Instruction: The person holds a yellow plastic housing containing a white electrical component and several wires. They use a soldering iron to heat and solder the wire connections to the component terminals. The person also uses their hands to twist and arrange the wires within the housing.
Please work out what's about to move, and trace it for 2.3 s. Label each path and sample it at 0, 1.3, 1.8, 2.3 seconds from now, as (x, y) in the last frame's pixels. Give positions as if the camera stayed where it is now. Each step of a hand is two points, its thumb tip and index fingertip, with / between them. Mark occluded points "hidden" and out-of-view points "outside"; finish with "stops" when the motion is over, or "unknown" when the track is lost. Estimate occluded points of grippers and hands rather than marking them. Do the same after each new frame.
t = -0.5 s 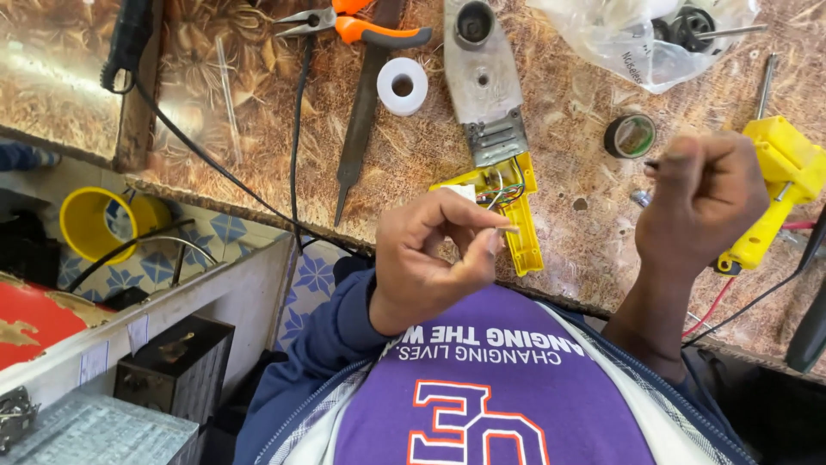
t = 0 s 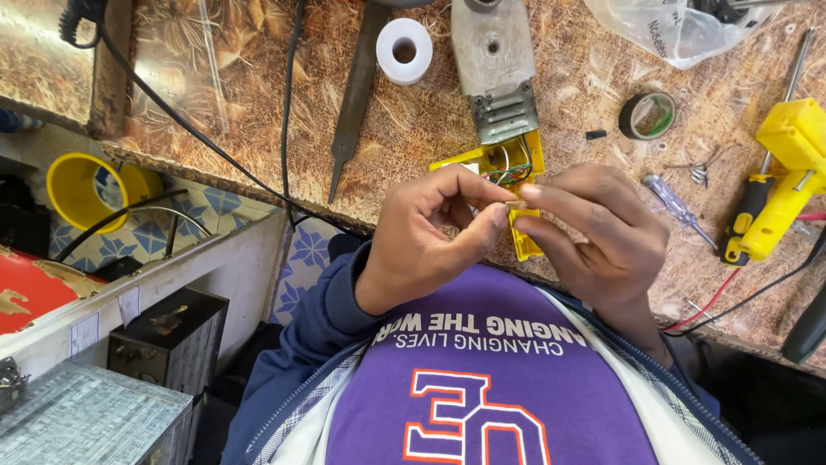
small brass wire connector: (515, 204) (483, 182) (487, 183) (506, 192)
left hand: (503, 211)/(508, 207) (459, 192)/(455, 194) (476, 196)/(468, 198) (454, 216)/(445, 218)
right hand: (518, 223)/(535, 193) (493, 182)/(491, 162) (498, 178)/(491, 169) (500, 202)/(508, 193)

